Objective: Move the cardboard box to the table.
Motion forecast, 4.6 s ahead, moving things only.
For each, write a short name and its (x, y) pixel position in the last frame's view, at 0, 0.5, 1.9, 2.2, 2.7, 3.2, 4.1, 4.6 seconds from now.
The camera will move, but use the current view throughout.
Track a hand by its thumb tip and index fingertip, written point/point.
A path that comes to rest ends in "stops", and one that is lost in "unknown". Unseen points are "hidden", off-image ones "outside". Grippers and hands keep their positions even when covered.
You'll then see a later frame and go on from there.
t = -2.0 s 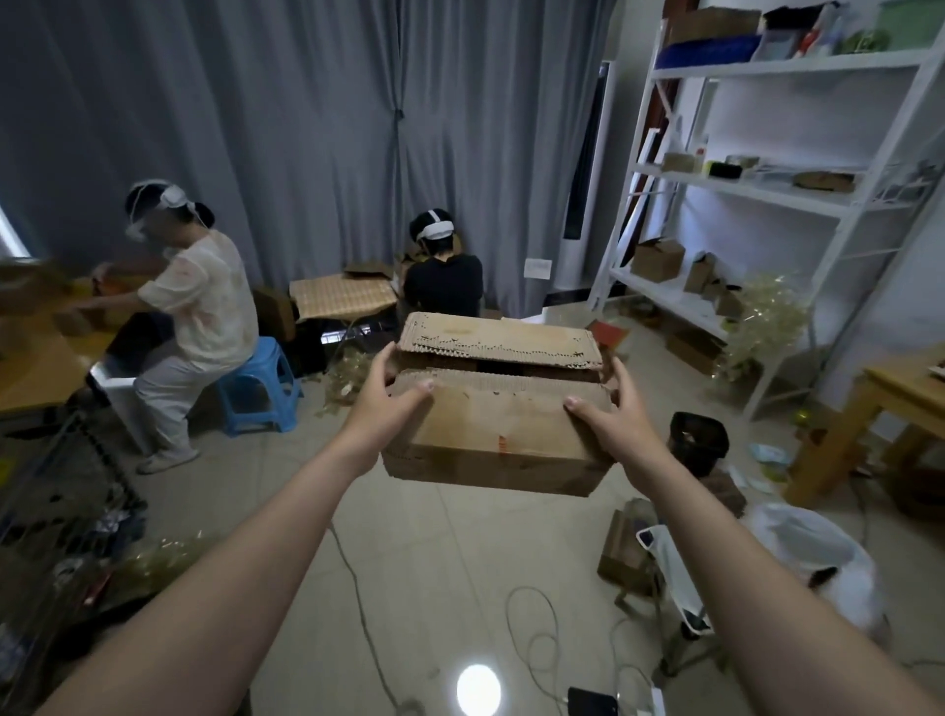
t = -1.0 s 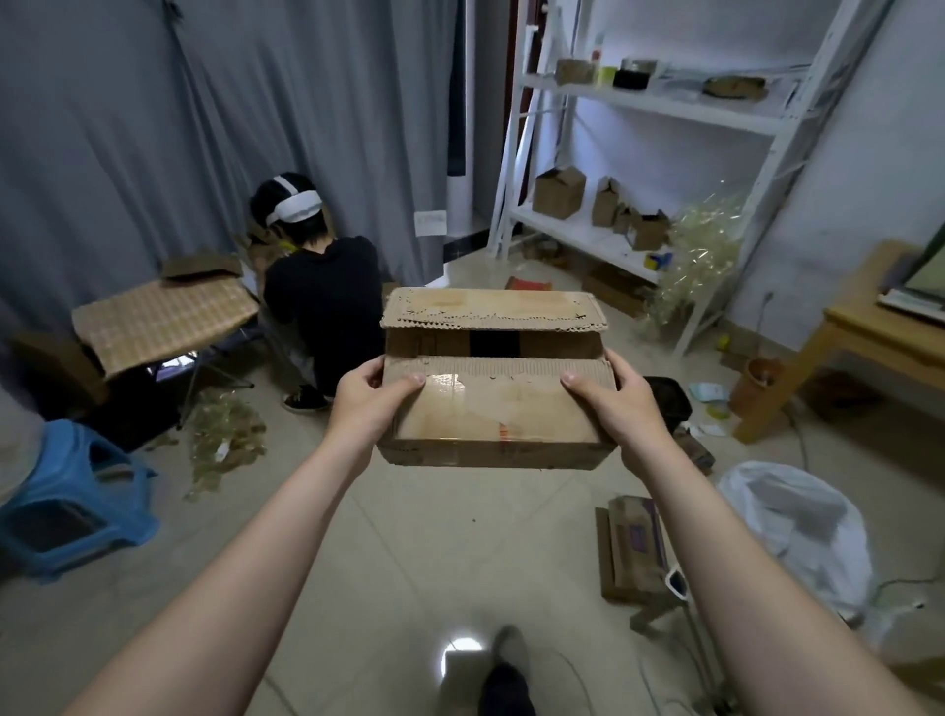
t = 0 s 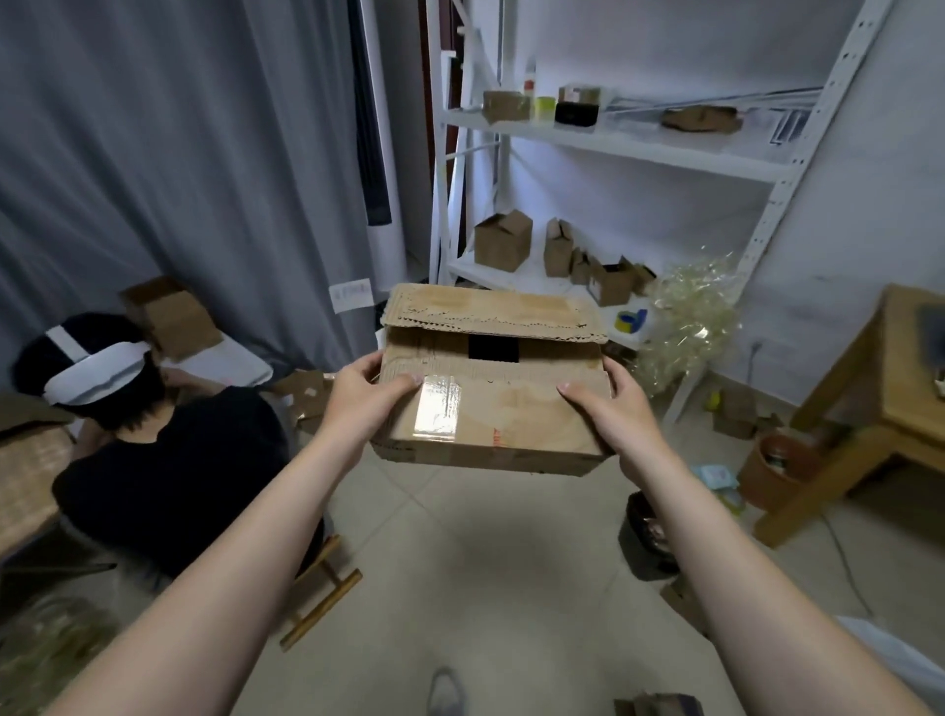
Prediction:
medium brown cardboard box: (492, 382) (470, 272) (500, 192) (513, 198) (552, 214) (553, 268) (547, 284) (550, 283)
left hand: (417, 374)/(405, 352) (418, 258)/(407, 248) (478, 176)/(477, 177) (493, 186)/(494, 185) (536, 194)/(530, 199) (538, 251)/(535, 252) (531, 274)/(530, 266) (535, 278)/(539, 272)
right hand: (560, 383)/(588, 354) (512, 270)/(537, 260) (517, 186)/(537, 188) (528, 191)/(548, 197) (564, 212)/(583, 217) (564, 267)/(576, 270) (553, 286)/(570, 280) (554, 290)/(570, 284)

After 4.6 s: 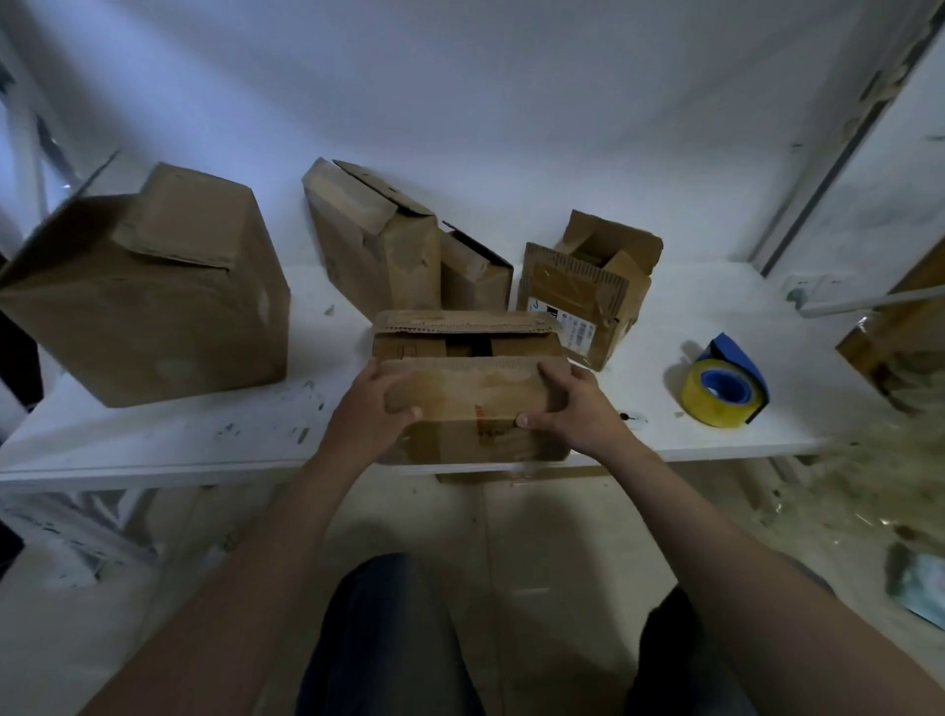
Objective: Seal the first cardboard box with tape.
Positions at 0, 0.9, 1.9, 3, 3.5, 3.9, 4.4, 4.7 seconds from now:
blue tape dispenser with yellowish roll: (725, 385) (723, 383) (581, 283) (551, 280) (501, 289) (489, 315) (480, 318) (492, 320)
left hand: (422, 407)/(411, 370) (617, 358)/(602, 318) (532, 232)/(545, 258) (449, 271)/(464, 285) (416, 291)/(415, 314) (411, 314)/(424, 330) (396, 323)/(399, 344) (369, 321)/(374, 348)
right hand: (518, 419)/(542, 364) (745, 389)/(757, 374) (610, 283)/(607, 235) (583, 272)/(588, 219) (527, 297)/(500, 247) (513, 319)/(492, 283) (511, 327)/(484, 278) (524, 324)/(494, 274)

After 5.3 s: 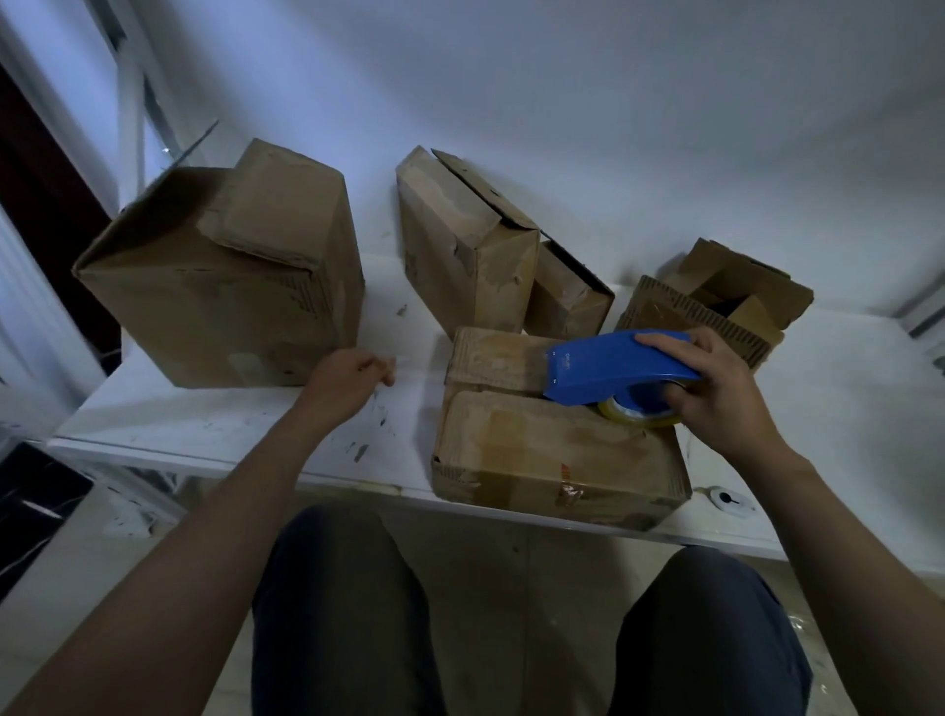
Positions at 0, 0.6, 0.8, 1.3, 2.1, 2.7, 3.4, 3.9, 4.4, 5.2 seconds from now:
medium brown cardboard box: (554, 431) (554, 431) (554, 431) (554, 431) (554, 431) (546, 429) (485, 422) (491, 423) (481, 418) (481, 416)
blue tape dispenser with yellowish roll: (628, 376) (652, 383) (650, 383) (645, 386) (647, 388) (643, 388) (580, 384) (608, 393) (605, 393) (663, 417)
left hand: (388, 357)/(391, 386) (413, 366)/(418, 393) (415, 369)/(420, 395) (425, 387)/(435, 412) (506, 397)/(493, 352) (519, 422)/(482, 362) (457, 405)/(422, 351) (467, 409)/(432, 353) (525, 425)/(499, 367) (565, 441)/(528, 371)
right hand: (671, 389)/(640, 333) (703, 398)/(670, 343) (697, 396)/(666, 343) (686, 394)/(661, 347) (694, 399)/(667, 347) (676, 400)/(683, 348) (623, 400)/(599, 340) (649, 406)/(630, 349) (648, 407)/(627, 346) (703, 431)/(691, 375)

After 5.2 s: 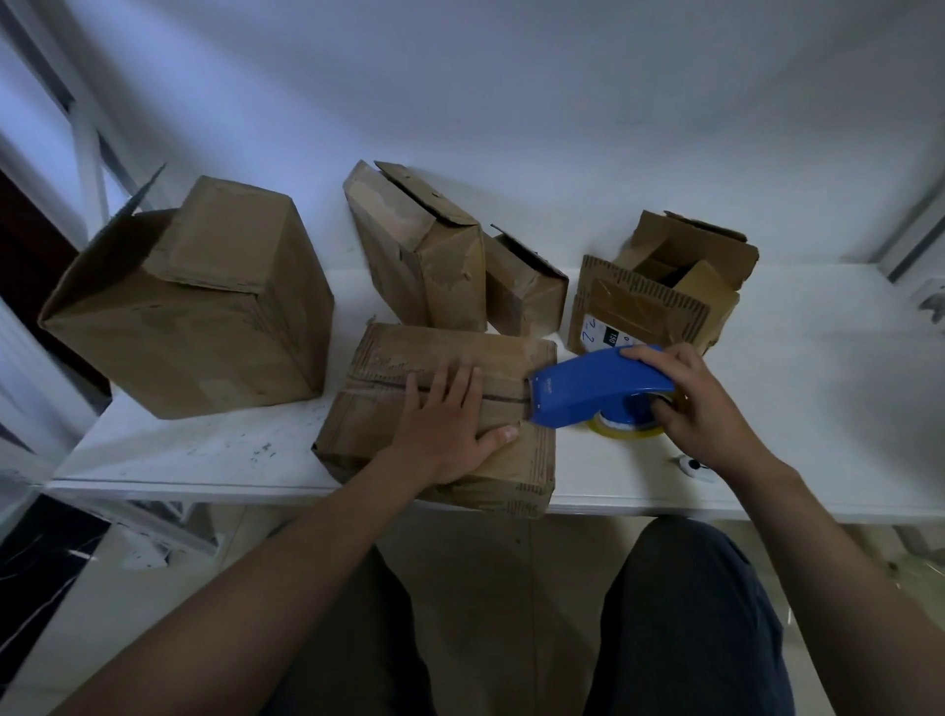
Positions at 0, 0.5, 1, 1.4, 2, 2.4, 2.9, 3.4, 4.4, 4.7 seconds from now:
blue tape dispenser with yellowish roll: (608, 391) (612, 387) (642, 391) (663, 400) (677, 403) (685, 415) (659, 420) (654, 422) (642, 421) (646, 425)
left hand: (515, 427)/(479, 363) (545, 430)/(511, 366) (544, 429)/(511, 366) (543, 429)/(510, 367) (544, 429)/(510, 371) (582, 437)/(526, 366) (577, 434)/(580, 377) (576, 435)/(580, 381) (573, 433)/(581, 411) (577, 437)/(589, 417)
right hand: (652, 400)/(625, 347) (657, 400)/(629, 343) (693, 404)/(666, 350) (713, 415)/(690, 362) (730, 420)/(712, 367) (744, 429)/(715, 377) (706, 411)/(663, 363) (700, 409)/(656, 370) (683, 406)/(656, 377) (688, 413)/(666, 381)

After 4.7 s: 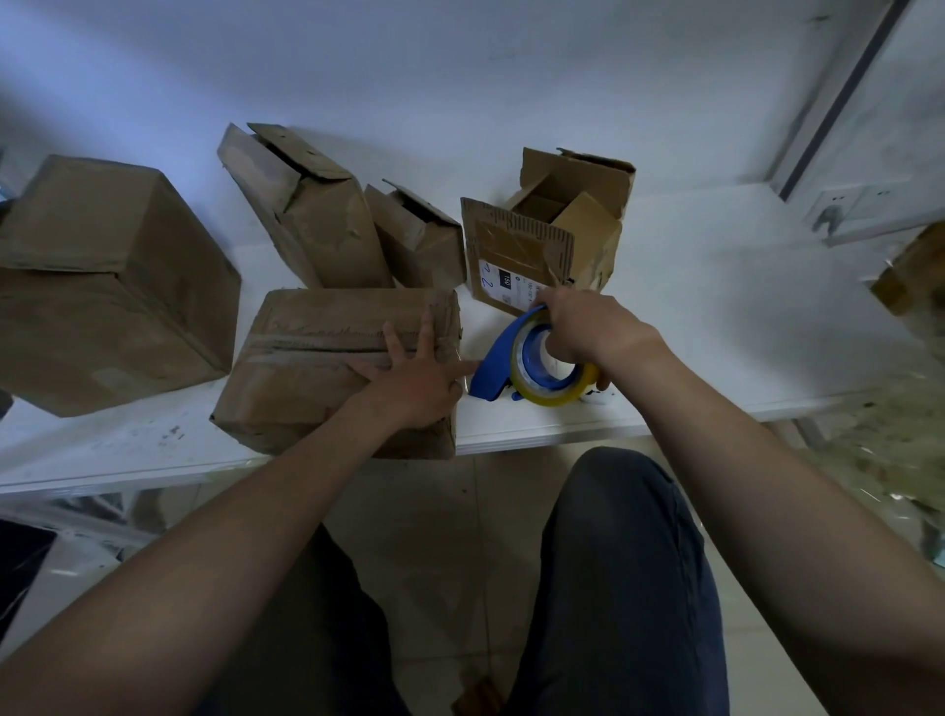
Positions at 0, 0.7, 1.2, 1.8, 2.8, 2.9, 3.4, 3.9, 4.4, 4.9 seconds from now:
medium brown cardboard box: (343, 371) (343, 371) (343, 371) (363, 383) (385, 360) (386, 361) (388, 359) (386, 360) (380, 363) (394, 358)
blue tape dispenser with yellowish roll: (536, 359) (629, 333) (638, 344) (653, 339) (653, 339) (653, 339) (653, 339) (653, 339) (653, 339) (629, 341)
left hand: (463, 377)/(478, 358) (463, 378)/(488, 336) (465, 393)/(439, 326) (441, 449)/(451, 374) (331, 439)/(384, 409) (347, 438)/(384, 407) (385, 452)/(375, 418) (380, 467)/(357, 410) (375, 430)/(377, 413) (489, 376)/(493, 353)
right hand: (555, 339)/(538, 312) (685, 341)/(659, 313) (655, 358)/(677, 339) (562, 370)/(563, 325) (374, 410)/(373, 376) (373, 419)/(380, 377) (414, 452)/(387, 373) (410, 451)/(386, 377) (411, 423)/(405, 416) (667, 342)/(664, 305)

